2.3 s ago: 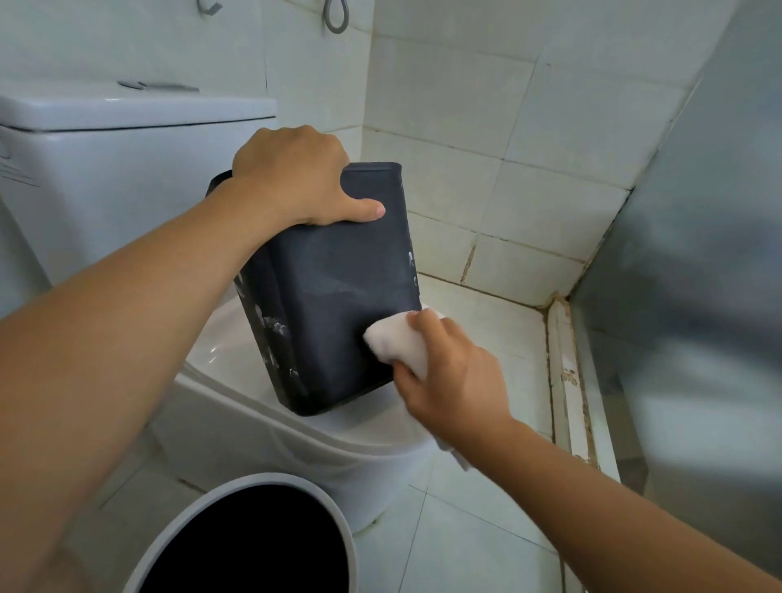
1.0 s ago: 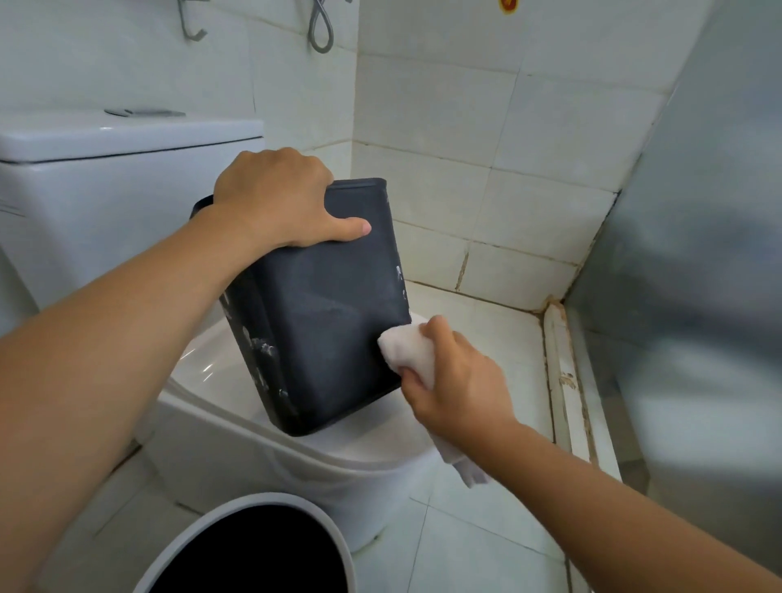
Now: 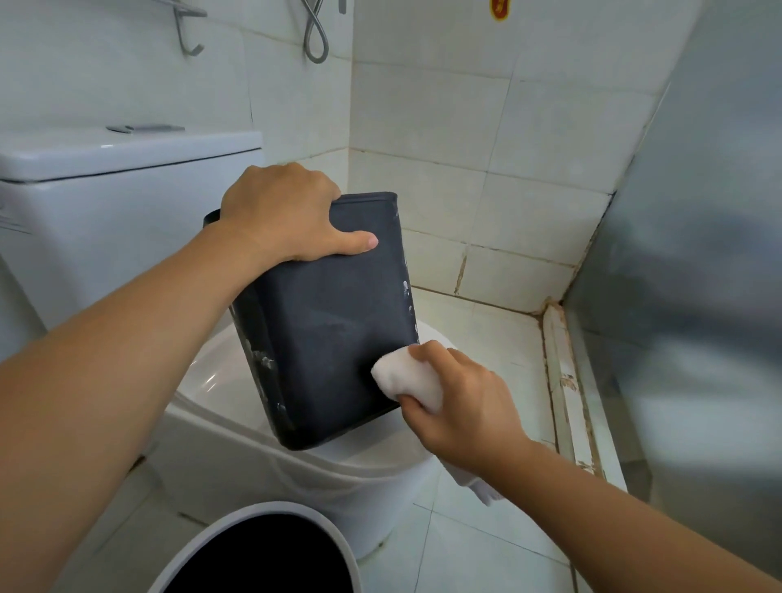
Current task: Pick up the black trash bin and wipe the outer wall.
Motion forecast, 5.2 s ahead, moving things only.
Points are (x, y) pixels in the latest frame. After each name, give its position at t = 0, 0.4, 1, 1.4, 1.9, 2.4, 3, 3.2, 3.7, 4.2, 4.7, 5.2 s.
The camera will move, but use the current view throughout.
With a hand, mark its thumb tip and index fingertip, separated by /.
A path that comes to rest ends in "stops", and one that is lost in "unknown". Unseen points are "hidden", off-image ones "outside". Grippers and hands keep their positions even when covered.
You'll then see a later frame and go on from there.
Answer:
black rectangular trash bin: (323, 322) (332, 326) stops
white cleaning cloth: (409, 379) (424, 308) (425, 291) (451, 394) (447, 301) (423, 392) (438, 337) (455, 401) (439, 305) (448, 301) (472, 386) (455, 310)
left hand: (380, 234)/(317, 227) (393, 245)/(328, 231) (393, 244)/(330, 231) (394, 246)/(333, 231) (394, 249)/(332, 232) (397, 248)/(332, 232) (395, 250)/(333, 233) (401, 253)/(337, 235) (396, 253)/(331, 233) (400, 253)/(335, 235) (391, 244)/(328, 234) (395, 246)/(330, 233)
right hand: (401, 395)/(413, 353) (408, 313)/(427, 274) (409, 290)/(433, 263) (433, 404)/(445, 372) (432, 291)/(452, 271) (410, 406)/(417, 361) (419, 337)/(444, 319) (435, 408)/(452, 385) (420, 306)/(447, 290) (431, 301)/(457, 279) (444, 335)/(474, 326) (429, 298)/(483, 254)

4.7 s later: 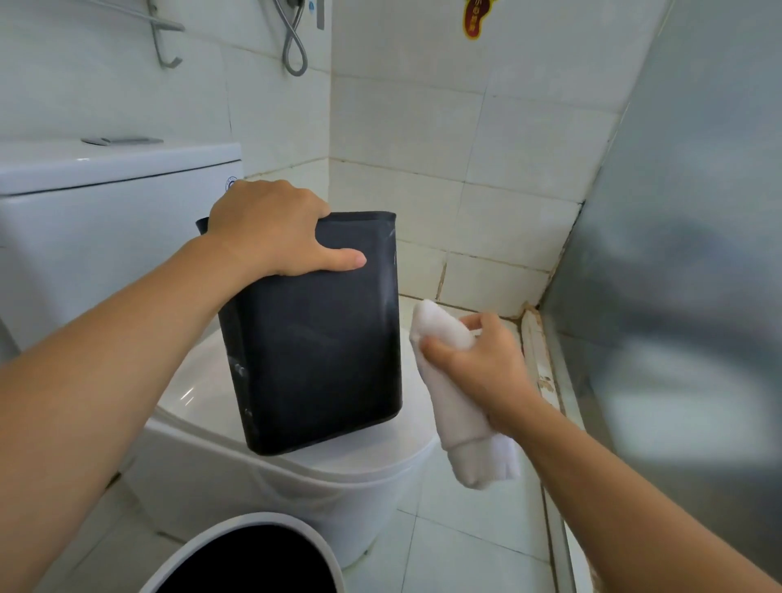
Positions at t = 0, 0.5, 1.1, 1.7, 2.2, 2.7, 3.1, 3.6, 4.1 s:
white cleaning cloth: (450, 389) (432, 316) (410, 323) (428, 259) (429, 262) (422, 253) (375, 249) (420, 250) (425, 316)
right hand: (421, 341)/(451, 332) (407, 305)/(457, 263) (404, 276)/(416, 293) (414, 252)/(440, 230) (413, 254)/(428, 246) (403, 247)/(420, 235) (357, 253)/(374, 239) (404, 242)/(420, 231) (407, 296)/(417, 293)

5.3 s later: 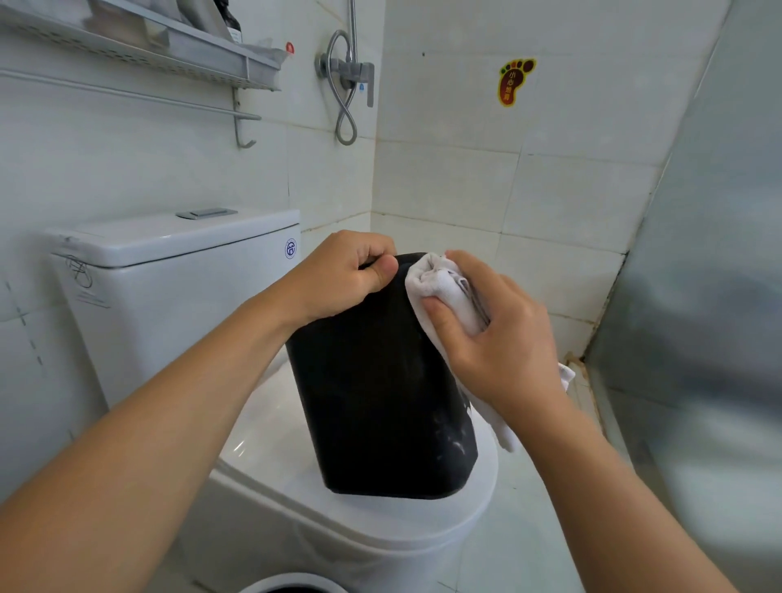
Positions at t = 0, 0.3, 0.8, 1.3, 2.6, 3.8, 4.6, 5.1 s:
black rectangular trash bin: (376, 379) (375, 384) (382, 387) (380, 383) (368, 380) (360, 373) (362, 379) (366, 373)
white cleaning cloth: (446, 297) (440, 340) (455, 307) (446, 296) (419, 300) (409, 397) (401, 358) (415, 436)
left hand: (389, 263)/(376, 284) (402, 264)/(392, 290) (417, 271)/(414, 295) (406, 265)/(383, 288) (379, 259)/(357, 283) (383, 262)/(366, 282) (390, 271)/(373, 284) (379, 277)/(366, 281)
right hand: (433, 296)/(445, 258) (432, 354)/(435, 309) (437, 313)/(446, 280) (426, 295)/(440, 269) (401, 309)/(423, 273) (405, 410)/(397, 366) (401, 362)/(411, 322) (412, 445)/(415, 392)

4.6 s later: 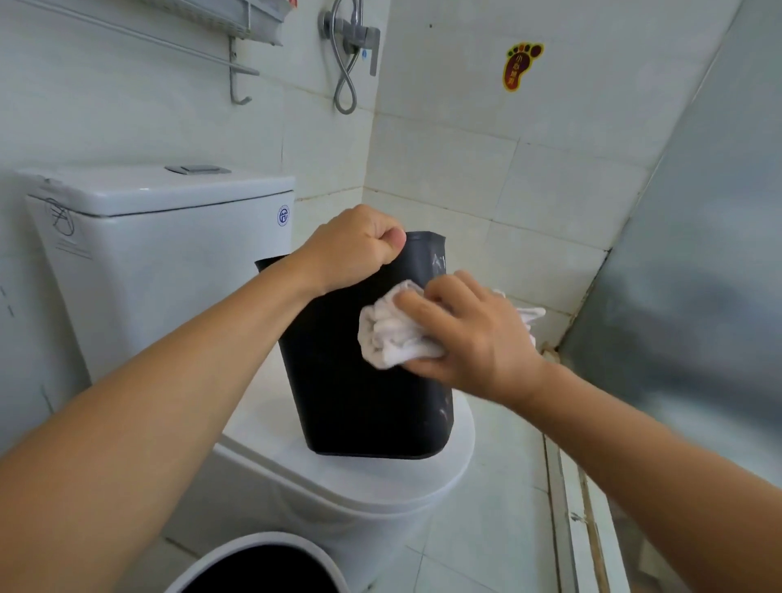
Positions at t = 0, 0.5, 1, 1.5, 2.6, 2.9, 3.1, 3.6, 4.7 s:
black rectangular trash bin: (357, 348) (361, 343) (356, 340) (345, 341) (336, 342) (334, 342) (339, 343) (338, 343) (345, 351)
white cleaning cloth: (397, 330) (405, 406) (407, 417) (406, 383) (394, 334) (432, 332) (429, 260) (412, 268) (429, 274)
left hand: (392, 244)/(374, 255) (379, 250)/(368, 252) (368, 242)/(352, 238) (386, 251)/(378, 264) (367, 243)/(364, 251) (353, 246)/(363, 245) (362, 258)/(369, 258) (347, 264)/(358, 265) (350, 276)/(369, 275)
right hand: (397, 334)/(409, 296) (401, 414)/(408, 364) (407, 434)/(406, 384) (403, 407)/(405, 347) (380, 347)/(395, 303) (417, 340)/(426, 305) (408, 242)/(425, 220) (390, 249)/(406, 238) (410, 250)/(430, 249)

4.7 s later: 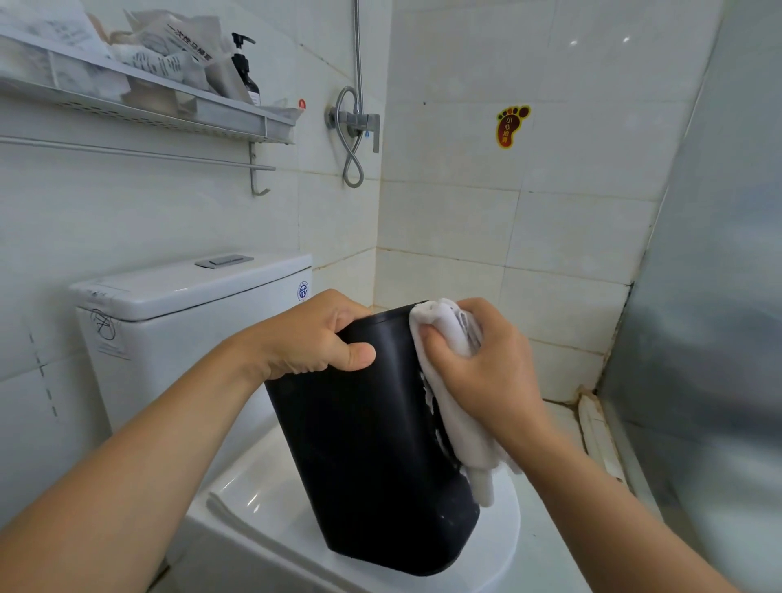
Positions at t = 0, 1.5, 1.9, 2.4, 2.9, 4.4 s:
black rectangular trash bin: (370, 438) (365, 443) (367, 444) (372, 444) (369, 446) (357, 424)
white cleaning cloth: (447, 348) (402, 397) (408, 397) (440, 337) (430, 358) (389, 349)
left hand: (370, 358)/(388, 356) (384, 295)/(343, 329) (383, 318)/(393, 319) (388, 324)/(398, 328) (383, 336)/(390, 333) (354, 320)/(362, 315)
right hand: (426, 327)/(445, 324) (400, 412)/(405, 362) (406, 409)/(408, 366) (427, 345)/(438, 314) (417, 373)/(423, 338) (373, 356)/(393, 332)

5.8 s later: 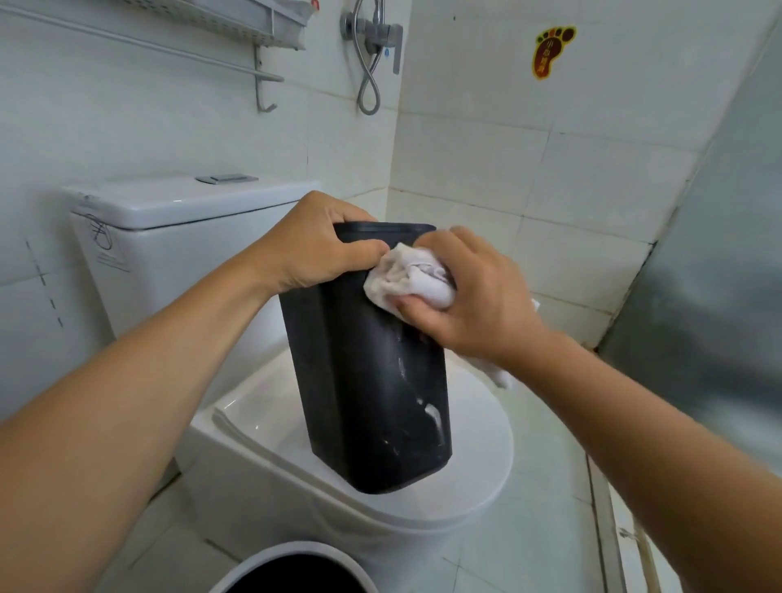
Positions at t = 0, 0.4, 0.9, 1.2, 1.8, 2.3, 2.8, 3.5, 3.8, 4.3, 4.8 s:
black rectangular trash bin: (368, 355) (367, 361) (356, 345) (355, 349) (360, 352) (362, 357) (361, 355) (356, 353) (363, 361) (363, 356) (396, 363)
white cleaning cloth: (409, 280) (401, 285) (453, 255) (402, 281) (406, 284) (434, 270) (419, 269) (401, 310) (411, 322) (422, 278) (442, 272)
left hand: (384, 249)/(379, 254) (380, 248)/(363, 261) (354, 237)/(358, 247) (356, 238)/(353, 250) (371, 238)/(363, 251) (370, 242)/(366, 249) (365, 239)/(367, 249) (364, 238)/(353, 252) (379, 242)/(370, 258) (376, 244)/(357, 259) (391, 239)/(388, 250)
right hand: (395, 293)/(417, 262) (392, 299)/(413, 268) (435, 248)/(471, 240) (421, 279)/(410, 244) (409, 294)/(424, 244) (415, 271)/(447, 239) (399, 266)/(422, 229) (407, 304)/(415, 265) (385, 329)/(421, 284) (400, 284)/(422, 244) (421, 274)/(433, 239)

